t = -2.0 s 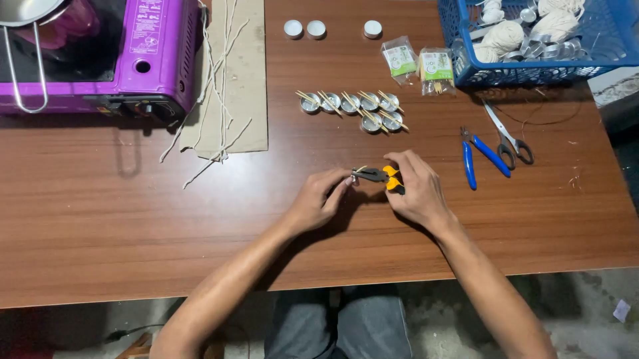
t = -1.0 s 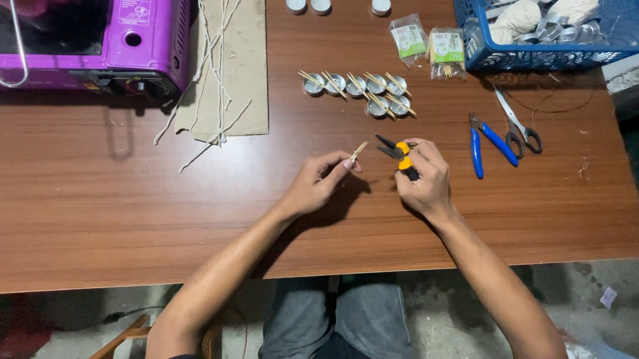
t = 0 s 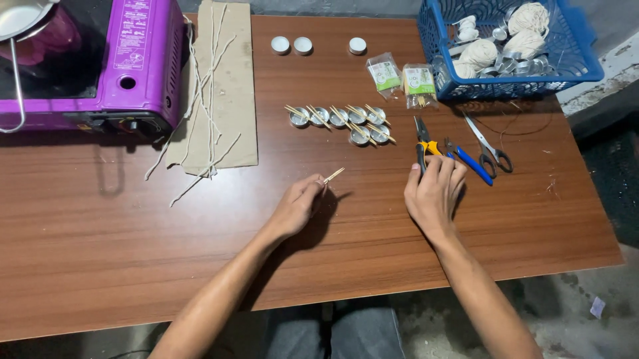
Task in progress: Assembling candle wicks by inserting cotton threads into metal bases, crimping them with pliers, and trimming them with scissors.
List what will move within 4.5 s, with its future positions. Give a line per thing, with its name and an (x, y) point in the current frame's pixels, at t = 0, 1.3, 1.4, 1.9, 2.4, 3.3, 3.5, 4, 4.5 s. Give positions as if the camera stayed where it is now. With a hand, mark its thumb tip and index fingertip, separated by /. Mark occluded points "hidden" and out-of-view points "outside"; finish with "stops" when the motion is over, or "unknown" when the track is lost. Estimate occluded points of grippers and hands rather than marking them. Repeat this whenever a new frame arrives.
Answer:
wick assembly clamped between toothpicks: (332, 177) (318, 174) (318, 174) (318, 174) (318, 171) (311, 159) (313, 160) (323, 179) (327, 162)
small metal tealight cup: hidden hidden hidden hidden (507, 65) (338, 138) stops
left hand: (318, 180)/(323, 198) (302, 180)/(305, 195) (301, 178)/(299, 194) (303, 177)/(298, 194) (305, 176)/(300, 192) (302, 171)/(307, 185) (303, 172)/(307, 186) (310, 180)/(305, 197) (303, 167)/(310, 175)
right hand: (417, 168)/(425, 164) (459, 73)/(475, 77) (463, 71)/(472, 83) (460, 70)/(467, 87) (496, 70)/(497, 63) (341, 150)/(334, 149) (343, 148)/(336, 146) (336, 178)/(332, 172) (348, 167)/(346, 164)

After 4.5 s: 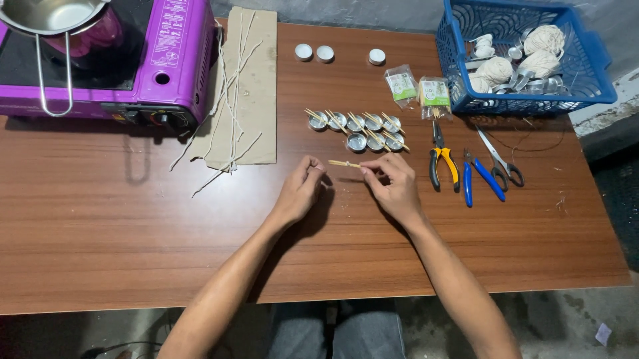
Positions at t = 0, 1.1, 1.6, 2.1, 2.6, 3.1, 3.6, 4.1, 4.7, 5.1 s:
wick assembly clamped between toothpicks: (344, 164) (355, 140) stops
black-handled scissors: (499, 161) (499, 161) (499, 161) (499, 161) (499, 161) (499, 161) (499, 161) (503, 164) (508, 162) (513, 153)
left hand: (322, 167)/(328, 175) (323, 170)/(333, 177) (321, 171)/(332, 178) (316, 179)/(328, 185) (309, 187)/(319, 198) (310, 188)/(321, 197) (325, 178)/(332, 176) (309, 165)/(311, 164) (259, 147)/(254, 144) (256, 147)/(254, 148)
right hand: (364, 170)/(362, 167) (368, 154)/(370, 153) (366, 156)/(369, 151) (367, 162)/(367, 160) (353, 174)/(358, 185) (352, 176)/(358, 187) (387, 181)/(389, 188) (514, 175)/(524, 175) (506, 171)/(528, 172) (530, 156)/(537, 156)

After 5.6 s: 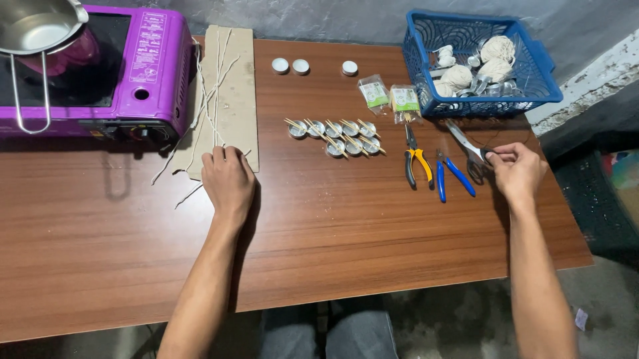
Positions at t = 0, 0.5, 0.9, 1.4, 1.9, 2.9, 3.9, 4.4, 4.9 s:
black-handled scissors: (476, 151) (495, 158) (468, 193) (385, 210) (386, 205) (380, 206) (326, 197) (334, 202) (335, 204)
length of white cotton wick: (214, 179) (219, 184) (246, 185) (267, 188) (270, 190) (282, 192) (280, 188) (282, 190) (284, 195)
left hand: (237, 158)/(235, 159) (238, 152)/(237, 151) (272, 163)/(269, 163) (297, 177)/(297, 175) (301, 184)/(300, 178) (307, 184)/(308, 183) (303, 178)/(308, 180) (312, 183)/(313, 184) (313, 188)/(313, 190)
right hand: (490, 155)/(495, 153) (518, 155)/(523, 159) (490, 193)/(495, 193) (391, 231)/(386, 227) (394, 225)/(397, 221) (376, 235)/(371, 221) (321, 221)/(333, 211) (328, 223)/(341, 222) (327, 222)/(347, 233)

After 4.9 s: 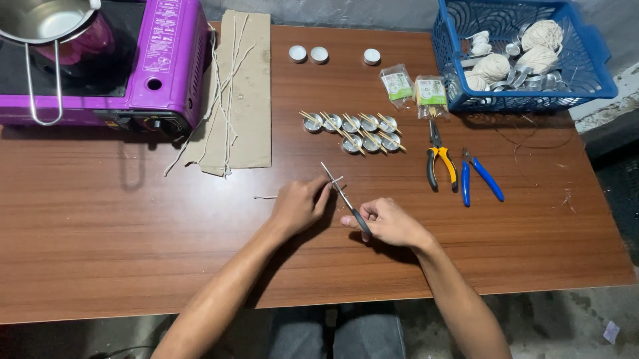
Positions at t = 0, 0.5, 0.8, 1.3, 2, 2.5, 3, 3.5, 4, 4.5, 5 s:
black-handled scissors: (350, 206) (352, 206) (352, 204) (387, 178) (462, 166) (528, 199) (507, 181) (503, 173) (495, 162) stops
length of white cotton wick: (298, 193) (298, 194) (295, 194) (267, 183) (234, 173) stops
left hand: (329, 187)/(329, 189) (329, 187)/(329, 187) (330, 186)/(329, 185) (288, 162)/(292, 153) (254, 146)/(248, 133) (271, 153)/(266, 141) (270, 153)/(267, 141) (268, 155)/(266, 139) (269, 154)/(267, 141) stops
right hand: (341, 224)/(363, 237) (341, 223)/(363, 237) (343, 222)/(364, 234) (377, 199)/(382, 190) (453, 187)/(470, 177) (521, 215)/(542, 208) (502, 196)/(519, 188) (510, 192)/(518, 181) (507, 175)/(514, 167) (519, 190)/(512, 183) (508, 180)/(505, 179)

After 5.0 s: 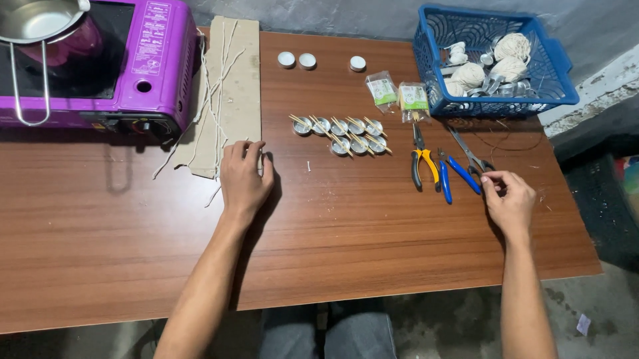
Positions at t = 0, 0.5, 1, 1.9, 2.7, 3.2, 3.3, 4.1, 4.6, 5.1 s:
small bunch of wooden toothpicks: hidden hidden hidden hidden (422, 119) (402, 142) (377, 164) (342, 189) stops
left hand: (263, 156)/(262, 144) (264, 159)/(262, 148) (267, 159)/(265, 152) (268, 160)/(267, 154) (267, 160)/(266, 150) (275, 155)/(277, 140) (297, 165)/(301, 146) (327, 192)/(332, 186) stops
right hand: (487, 179)/(485, 178) (483, 173)/(483, 171) (419, 128)/(419, 124) (418, 120)/(420, 119) (432, 128)/(433, 131) (420, 153)/(420, 151) (395, 170)/(395, 169) (358, 191)/(356, 187) (355, 185)/(353, 178) (362, 185)/(359, 184)

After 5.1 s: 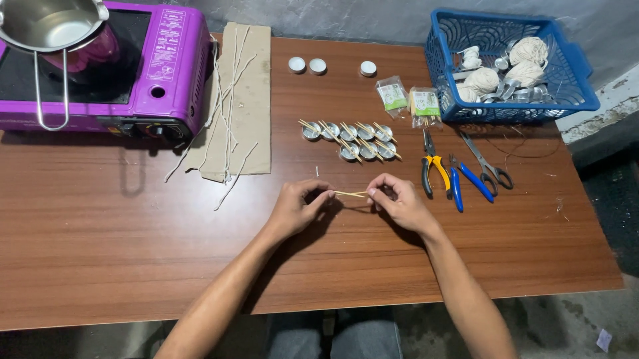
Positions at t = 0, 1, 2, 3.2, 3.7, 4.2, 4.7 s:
small bunch of wooden toothpicks: (349, 194) (339, 182) (339, 188) (340, 190) (326, 163) (305, 146) (308, 150)
left hand: (332, 193)/(335, 190) (322, 182)/(325, 179) (325, 188)/(325, 186) (326, 192)/(328, 192) (309, 178)/(314, 175) (292, 160)/(296, 158) (295, 162)/(298, 160)
right hand: (369, 192)/(366, 191) (432, 134)/(437, 135) (354, 190)/(350, 187) (355, 188)/(351, 188) (356, 188)/(353, 185) (351, 190)/(345, 183) (344, 197)/(331, 184)

